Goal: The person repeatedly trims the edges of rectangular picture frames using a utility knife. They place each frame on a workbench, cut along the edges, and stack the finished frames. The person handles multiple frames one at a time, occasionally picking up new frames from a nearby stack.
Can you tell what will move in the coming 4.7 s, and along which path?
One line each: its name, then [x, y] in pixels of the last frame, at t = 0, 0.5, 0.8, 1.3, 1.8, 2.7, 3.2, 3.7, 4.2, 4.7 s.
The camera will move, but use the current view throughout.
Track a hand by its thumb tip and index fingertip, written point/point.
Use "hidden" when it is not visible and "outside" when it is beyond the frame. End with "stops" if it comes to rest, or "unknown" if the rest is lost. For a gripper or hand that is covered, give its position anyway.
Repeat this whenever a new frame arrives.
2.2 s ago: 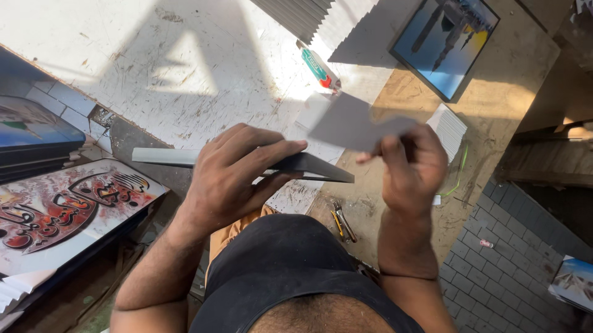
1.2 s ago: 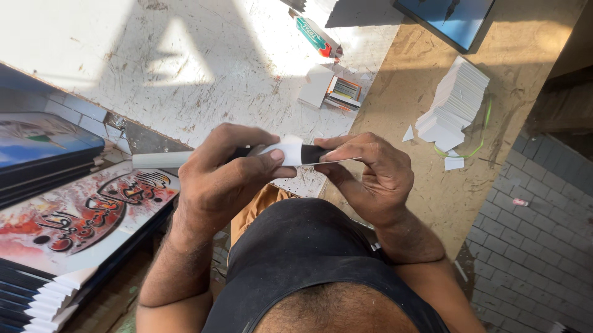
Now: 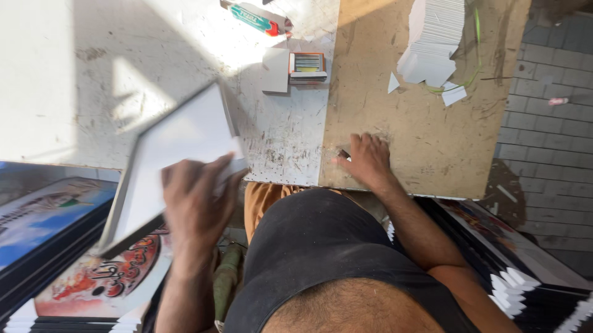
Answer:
black-framed picture with white back: [171, 166] [192, 141] [199, 149] [203, 144] [207, 146] [173, 167] [174, 199] [164, 174] [172, 174] [179, 187]
metal stapler: [344, 154] [337, 156] [299, 158] [276, 163] [269, 166] [245, 207] [245, 207] [245, 207] [245, 207] hidden
white cardboard corner protector: [236, 157] [277, 143] hidden hidden hidden [273, 150] [266, 180] hidden hidden hidden
white cardboard corner protector: hidden hidden hidden hidden hidden hidden [300, 57] [248, 158] [229, 153] [263, 194]
left hand: [241, 177]/[227, 164] [288, 155]/[281, 153] [293, 159]/[285, 157] [294, 160]/[286, 158] [294, 162]/[286, 152] [178, 241]/[174, 234] [200, 205]/[178, 184] [244, 188]/[198, 143] [245, 178]/[220, 173] [252, 217]/[231, 189]
right hand: [333, 157]/[351, 137] [341, 163]/[358, 158] [318, 160]/[335, 154] [302, 161]/[321, 156] [304, 160]/[319, 153] [299, 89]/[305, 81] [315, 52]/[316, 55] [290, 160]/[298, 138] [285, 160]/[286, 145] [267, 170]/[281, 177]

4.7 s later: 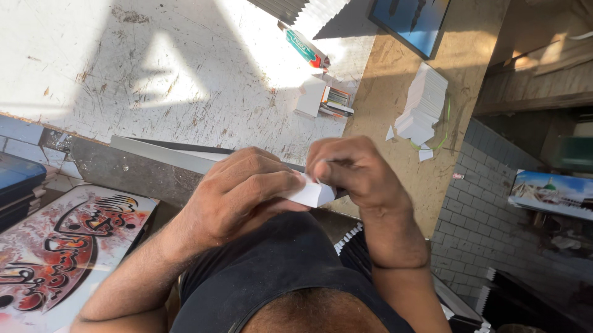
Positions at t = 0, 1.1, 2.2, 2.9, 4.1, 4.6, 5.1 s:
black-framed picture with white back: [218, 165] [168, 125] [163, 131] [171, 127] [178, 155] [153, 127] [166, 132]
metal stapler: hidden [302, 173] [273, 166] [278, 169] [305, 182] stops
white cardboard corner protector: [310, 191] [266, 147] hidden [263, 155] [309, 142] hidden hidden
white cardboard corner protector: hidden hidden hidden hidden hidden [303, 91] [254, 120]
left hand: [298, 211]/[298, 179] [267, 161]/[264, 155] [264, 168]/[257, 162] [242, 172]/[239, 150] [179, 175]/[167, 147] [245, 135]/[220, 73] [242, 125]/[213, 112]
right hand: [318, 171]/[314, 181] [298, 181]/[312, 183] [267, 176]/[285, 177] [276, 175]/[290, 176] [311, 99]/[316, 100] [328, 117]/[336, 95] [277, 127]/[287, 112]

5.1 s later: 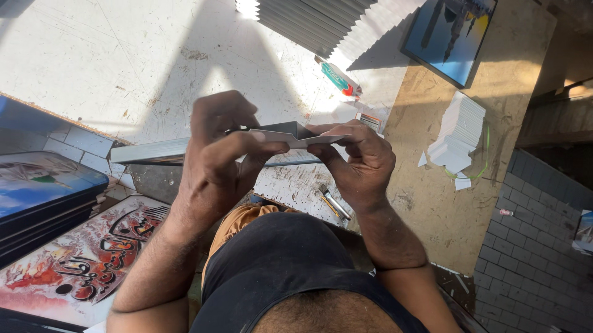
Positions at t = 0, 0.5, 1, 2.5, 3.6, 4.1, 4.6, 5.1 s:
black-framed picture with white back: [227, 148] [232, 169] [226, 166] [223, 133] [223, 129] [236, 127] [243, 181] [247, 170]
metal stapler: [335, 203] hidden hidden [300, 188] [320, 192] [336, 204] stops
white cardboard corner protector: hidden hidden hidden [166, 85] [160, 83] [172, 68] [128, 164] [132, 164]
white cardboard corner protector: hidden hidden hidden [254, 68] [249, 63] [267, 64] hidden hidden
white cardboard corner protector: [296, 141] [289, 168] [294, 179] hidden [285, 173] [316, 163] [353, 194] [363, 193]
white cardboard corner protector: hidden hidden hidden hidden hidden hidden [359, 111] [347, 106]
left hand: [287, 144]/[267, 133] [286, 183]/[272, 163] [283, 185]/[285, 162] [290, 191]/[284, 185] [230, 199]/[228, 183] [214, 205]/[214, 194] [256, 194]/[248, 168] [306, 192]/[302, 156]
right hand: [315, 148]/[324, 136] [303, 172]/[305, 160] [299, 147]/[296, 164] [297, 195]/[311, 198] [309, 200]/[328, 195] [340, 139]/[350, 128] [359, 120]/[360, 123] [367, 118]/[364, 113]

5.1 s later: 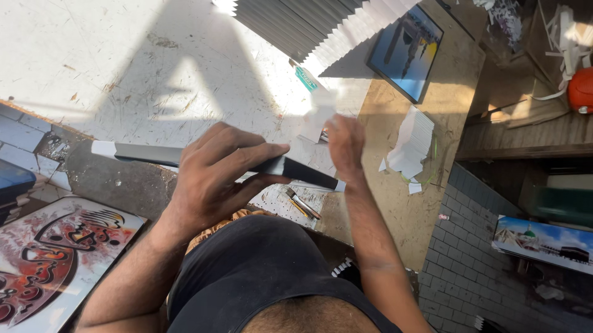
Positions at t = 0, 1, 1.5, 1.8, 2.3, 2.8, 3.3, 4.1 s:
black-framed picture with white back: [227, 162] [215, 160] [228, 169] [243, 173] [229, 147] [191, 143] stops
metal stapler: [302, 204] [302, 204] [302, 204] [302, 204] [302, 204] [289, 198] [287, 196] [279, 191]
white cardboard corner protector: [104, 148] [118, 151] [134, 152] [162, 142] [135, 137] [134, 198] stops
white cardboard corner protector: [340, 186] hidden hidden hidden hidden [255, 97] stops
white cardboard corner protector: [320, 111] [302, 163] [307, 181] [314, 201] [304, 149] [269, 173] [269, 181] hidden
left hand: [285, 185]/[284, 149] [301, 173]/[282, 141] [302, 196]/[292, 179] [310, 214]/[318, 174] [295, 166]/[294, 141] [270, 184]/[263, 180] [270, 192]/[264, 185] [270, 192]/[264, 186]
right hand: [338, 123]/[335, 119] [327, 177]/[341, 165] [319, 195]/[328, 179] [319, 180]/[307, 190] [333, 167]/[334, 168] [286, 205]/[296, 202] [285, 201]/[297, 204] [275, 195]/[287, 201]

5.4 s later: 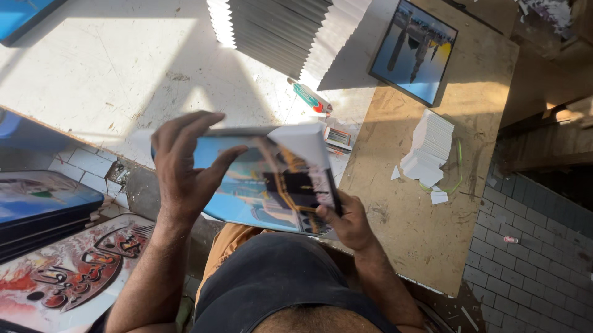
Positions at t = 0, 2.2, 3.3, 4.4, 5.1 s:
framed green-domed mosque picture: [413, 52] [413, 52] [413, 52] [423, 66] [394, 105]
left hand: [239, 153]/[218, 125] outside [224, 169]/[208, 145] [230, 176]/[214, 150] [228, 171]/[213, 144]
right hand: [320, 210]/[312, 199] outside [414, 101]/[423, 100] [433, 117]/[436, 121] [402, 153]/[401, 161]

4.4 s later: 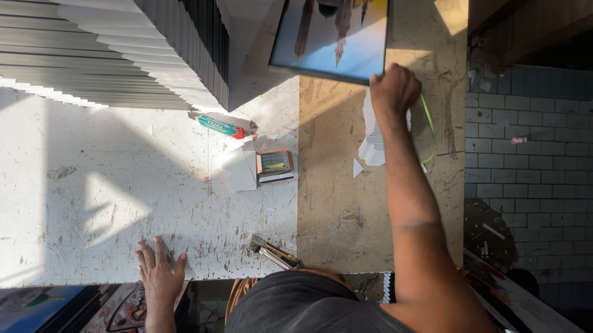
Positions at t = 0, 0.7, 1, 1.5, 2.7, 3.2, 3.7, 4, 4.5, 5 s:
framed green-domed mosque picture: [332, 32] [321, 93] [320, 92] [358, 160] [15, 316] [31, 311] [66, 296] [69, 292] [65, 304] [68, 309]
white cardboard corner protector: hidden hidden hidden hidden [240, 170] [215, 215] [170, 257] [174, 254] [174, 265] [172, 279]
left hand: [185, 254]/[155, 236] [180, 252]/[149, 234] [185, 254]/[154, 231] [170, 237]/[176, 203] [133, 291]/[138, 275] [147, 277]/[139, 263] [162, 274]/[142, 258] [162, 267]/[144, 262] [158, 278]/[150, 276] [159, 301]/[155, 282]
right hand: [379, 80]/[384, 83] [359, 136]/[365, 141] [371, 118]/[360, 129] [425, 256]/[418, 244] [237, 193]/[242, 187] [236, 226]/[237, 223] [191, 256]/[197, 248] [189, 256]/[193, 249] [182, 270]/[186, 250] [166, 261]/[168, 266]

